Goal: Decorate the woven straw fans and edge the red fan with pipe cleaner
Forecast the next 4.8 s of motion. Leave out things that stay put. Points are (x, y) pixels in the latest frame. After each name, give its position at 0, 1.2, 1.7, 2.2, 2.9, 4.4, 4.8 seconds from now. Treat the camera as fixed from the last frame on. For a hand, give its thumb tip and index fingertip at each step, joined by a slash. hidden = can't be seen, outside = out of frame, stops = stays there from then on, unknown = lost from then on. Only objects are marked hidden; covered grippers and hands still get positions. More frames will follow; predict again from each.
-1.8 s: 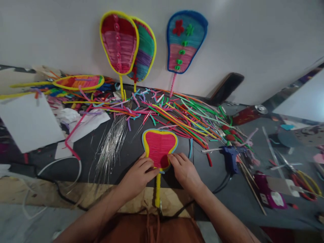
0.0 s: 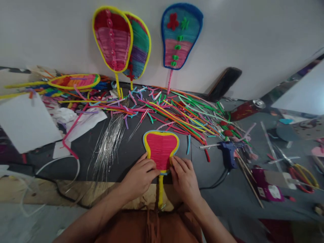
right hand: (173, 167)/(168, 157) (170, 173)/(166, 173) (170, 172)/(166, 172) (170, 170)/(167, 170) (172, 169)/(169, 169) stops

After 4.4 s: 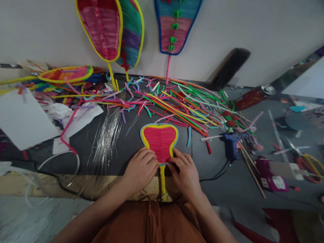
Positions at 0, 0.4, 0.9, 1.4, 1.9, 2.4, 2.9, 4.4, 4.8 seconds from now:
left hand: (158, 165)/(158, 165) (156, 165)/(164, 163) (156, 164)/(163, 162) (146, 165)/(149, 163) (145, 161)/(150, 154) (146, 153)/(145, 144) (157, 157)/(153, 145) (145, 157)/(149, 147) (146, 158)/(148, 147)
right hand: (171, 162)/(168, 161) (173, 162)/(168, 161) (168, 161)/(166, 161) (169, 162)/(167, 161) (168, 162)/(167, 161) (168, 162)/(167, 161) (168, 161)/(166, 161) (165, 165)/(163, 163) (165, 164)/(163, 163)

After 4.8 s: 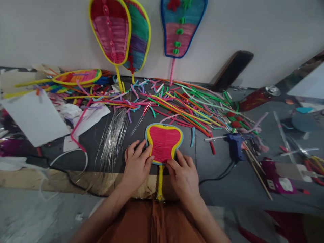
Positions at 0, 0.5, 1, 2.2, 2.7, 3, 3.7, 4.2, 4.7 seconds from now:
left hand: (151, 156)/(153, 146) (147, 142)/(146, 136) (144, 132)/(145, 135) (149, 142)/(147, 148) (145, 135)/(146, 130) (155, 129)/(165, 123) (144, 128)/(151, 125) (148, 128)/(153, 127) (143, 127)/(148, 125)

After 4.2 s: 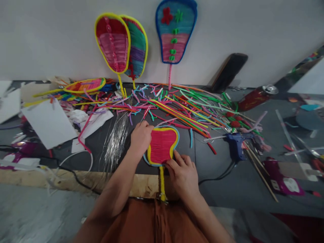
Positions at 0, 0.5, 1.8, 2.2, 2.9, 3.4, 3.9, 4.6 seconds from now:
red fan with yellow rim and handle: (161, 147) (161, 148) (160, 155) stops
light blue pipe cleaner loop: (179, 136) (178, 137) (178, 143) stops
left hand: (148, 130)/(153, 129) (144, 129)/(149, 127) (156, 131)/(158, 133) (155, 129)/(159, 131) (156, 125)/(160, 121) (171, 139)/(177, 135) (175, 134)/(175, 137) (176, 134)/(174, 136)
right hand: (168, 164)/(167, 163) (168, 165)/(167, 163) (170, 172)/(168, 170) stops

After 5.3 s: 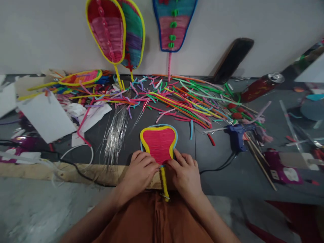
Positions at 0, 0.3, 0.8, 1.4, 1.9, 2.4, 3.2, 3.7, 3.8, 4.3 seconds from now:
left hand: (157, 167)/(161, 165) (157, 168)/(161, 167) (156, 168)/(160, 165) (155, 166)/(159, 164) (154, 166)/(158, 165) (154, 166)/(158, 165) (147, 164)/(152, 161) (145, 162)/(147, 160) stops
right hand: (172, 165)/(167, 162) (173, 164)/(170, 157) (182, 154)/(178, 144) (172, 126)/(167, 123) (173, 125)/(167, 124) (166, 164)/(160, 163) (165, 168)/(158, 165) (168, 167)/(159, 164) stops

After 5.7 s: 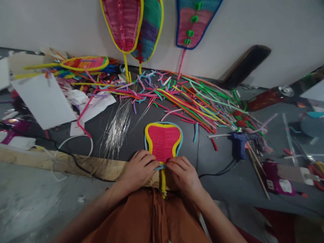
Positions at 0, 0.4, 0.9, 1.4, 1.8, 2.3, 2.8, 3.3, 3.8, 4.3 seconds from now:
light blue pipe cleaner loop: (182, 134) (182, 134) (183, 134) (183, 134) (182, 134) (182, 134) (182, 134) (182, 133) (180, 145) (182, 141)
left hand: (157, 168)/(160, 164) (159, 165)/(161, 163) (156, 163)/(161, 164) (156, 163)/(161, 163) (155, 164)/(161, 163) (155, 165)/(160, 164) (153, 161)/(156, 161) (152, 163)/(161, 161) (153, 165)/(166, 164) (153, 167)/(165, 164)
right hand: (172, 167)/(164, 165) (172, 167)/(165, 164) (177, 163)/(170, 161) (179, 158)/(175, 152) (175, 163)/(170, 160) (172, 164)/(167, 165) (174, 164)/(168, 165) (174, 165)/(167, 164) (178, 135)/(172, 130) (173, 124)/(165, 125)

